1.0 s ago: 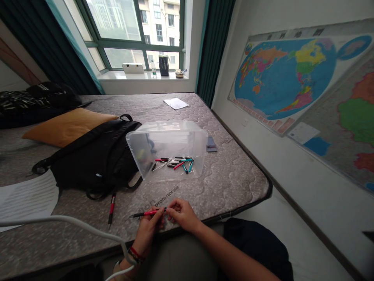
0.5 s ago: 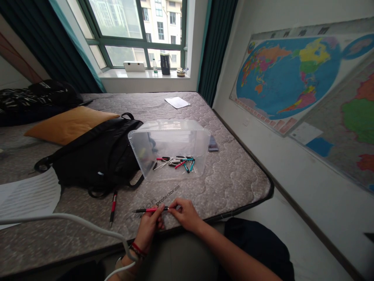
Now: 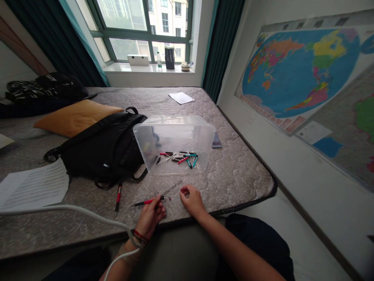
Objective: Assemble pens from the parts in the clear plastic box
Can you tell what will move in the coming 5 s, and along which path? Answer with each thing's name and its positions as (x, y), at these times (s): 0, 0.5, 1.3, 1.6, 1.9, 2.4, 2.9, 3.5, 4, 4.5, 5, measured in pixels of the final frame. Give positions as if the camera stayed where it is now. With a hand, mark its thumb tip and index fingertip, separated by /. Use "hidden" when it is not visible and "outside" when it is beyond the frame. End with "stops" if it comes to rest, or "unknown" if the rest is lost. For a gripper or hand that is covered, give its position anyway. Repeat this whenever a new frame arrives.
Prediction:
red pen with black grip: (148, 202) (147, 204) (171, 207) (171, 212) (172, 207) (168, 206) (168, 204) (169, 203) (166, 205) (165, 205) (157, 196)
black pen grip sleeve: (139, 204) (138, 206) (169, 208) (180, 208) (180, 204) (173, 204) (172, 202) (173, 200) (170, 203) (170, 200) (161, 192)
left hand: (162, 196)/(160, 202) (160, 195)/(159, 202) (176, 214)/(177, 218) (170, 216)/(173, 219) (169, 209)/(173, 210) (174, 210)/(175, 202) (171, 207)/(173, 200) (170, 204)/(170, 204) (171, 205)/(171, 202) (169, 204)/(170, 196) (159, 196)/(162, 192)
right hand: (181, 195)/(180, 192) (171, 206)/(168, 209) (172, 198)/(172, 196) (176, 193)/(180, 200) (178, 191)/(183, 199) (173, 195)/(181, 207) (173, 194)/(179, 209) (173, 194)/(178, 205) (172, 197)/(177, 207) (176, 193)/(178, 200) (184, 185)/(186, 192)

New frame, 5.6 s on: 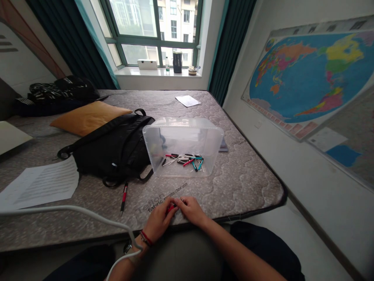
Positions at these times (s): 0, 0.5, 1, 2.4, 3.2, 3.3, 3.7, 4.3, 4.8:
red pen with black grip: (171, 207) (173, 204) (173, 203) (171, 206) (165, 204) (165, 205) (165, 203) (161, 200) (163, 200)
black pen grip sleeve: (176, 204) (180, 200) (180, 198) (179, 202) (187, 189) (186, 195) (180, 194) stops
left hand: (176, 207)/(177, 205) (174, 204)/(176, 211) (174, 204)/(176, 209) (175, 206)/(177, 203) (170, 202)/(172, 205) (172, 203)/(174, 205) (170, 200)/(173, 201) (167, 196)/(169, 199) (168, 197)/(170, 200)
right hand: (175, 200)/(180, 212) (179, 195)/(182, 205) (176, 199)/(180, 201) (179, 200)/(179, 201) (188, 188)/(189, 190) (185, 189)/(186, 195) (192, 182)/(193, 185) (195, 180)/(193, 184) (179, 201)/(177, 195)

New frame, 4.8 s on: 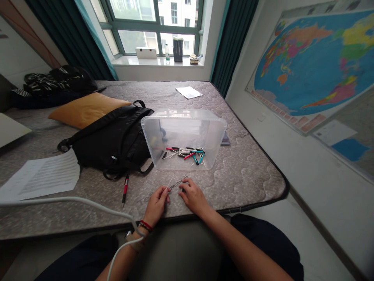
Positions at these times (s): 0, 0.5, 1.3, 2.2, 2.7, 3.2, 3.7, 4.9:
red pen with black grip: (164, 193) (163, 193) (159, 190) (171, 188) (176, 192) (182, 202) (197, 150) (197, 150)
white pen refill: (175, 185) (173, 186) (181, 212) hidden hidden hidden hidden hidden
left hand: (168, 189)/(171, 192) (168, 189)/(171, 192) (162, 191)/(164, 186) (173, 192)/(171, 190) (178, 196)/(180, 193) (175, 192)/(175, 190) (177, 196)/(175, 187) (181, 202)/(179, 193)
right hand: (180, 194)/(178, 187) (193, 175)/(196, 168) (178, 195)/(182, 202) (183, 185)/(183, 192) (178, 194)/(177, 192) (180, 195)/(183, 197) (183, 187)/(184, 187) (180, 200)/(179, 201)

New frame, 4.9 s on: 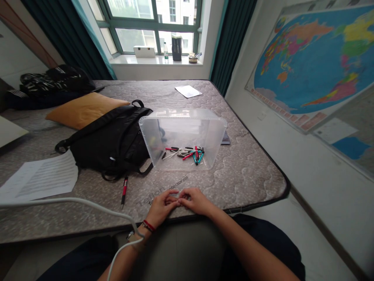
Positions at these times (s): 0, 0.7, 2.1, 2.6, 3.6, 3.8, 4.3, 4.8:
left hand: (180, 203)/(179, 194) (179, 199)/(177, 193) (182, 201)/(184, 197) (178, 204)/(183, 201) (183, 210)/(185, 195) (188, 211)/(193, 192) (190, 204)/(202, 187) (153, 187)/(153, 181)
right hand: (180, 201)/(178, 202) (197, 174)/(200, 179) (199, 176)/(196, 179) (189, 185)/(187, 188) (188, 247)/(179, 210) (185, 270)/(172, 228) (178, 248)/(181, 198) (183, 219)/(179, 198)

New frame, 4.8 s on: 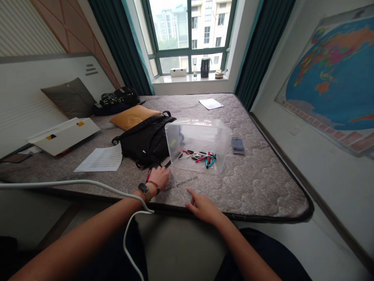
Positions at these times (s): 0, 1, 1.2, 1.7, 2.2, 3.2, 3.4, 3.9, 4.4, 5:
red pen with black grip: (149, 174) (186, 191) (186, 189) (186, 191) (183, 196) (185, 187) (185, 184) (184, 181) (185, 182) (189, 186)
left hand: (169, 177)/(169, 173) (180, 192)/(182, 193) (179, 190)/(182, 190) (187, 194)/(188, 195) (183, 196)/(182, 202) (188, 185)/(185, 189) (186, 183)/(184, 188) (186, 180)/(184, 185) (187, 180)/(184, 185) (194, 189)/(190, 190)
right hand: (187, 205)/(186, 189) (193, 187)/(194, 198) (194, 186)/(194, 199) (191, 186)/(190, 198) (188, 192)/(190, 203) (194, 186)/(192, 190) (193, 185)/(191, 187) (202, 178)/(201, 182) (202, 182)/(200, 185) (199, 186)/(197, 190)

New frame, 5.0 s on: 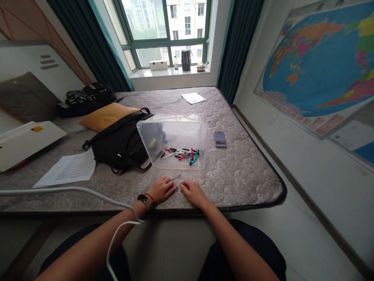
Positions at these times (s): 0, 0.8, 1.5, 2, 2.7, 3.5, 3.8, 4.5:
red pen with black grip: (172, 186) (178, 191) (171, 189) (171, 188) (171, 190) (169, 189) (170, 189) (176, 186)
left hand: (175, 189)/(173, 190) (181, 203)/(183, 200) (174, 191)/(173, 190) (173, 189)/(174, 188) (173, 193)/(173, 190) stops
right hand: (180, 185)/(179, 189) (180, 180)/(183, 190) (176, 185)/(178, 194) (177, 186)/(178, 188) (175, 186)/(179, 194) (196, 168)/(191, 172) (174, 187)/(178, 192) (183, 177)/(185, 186)

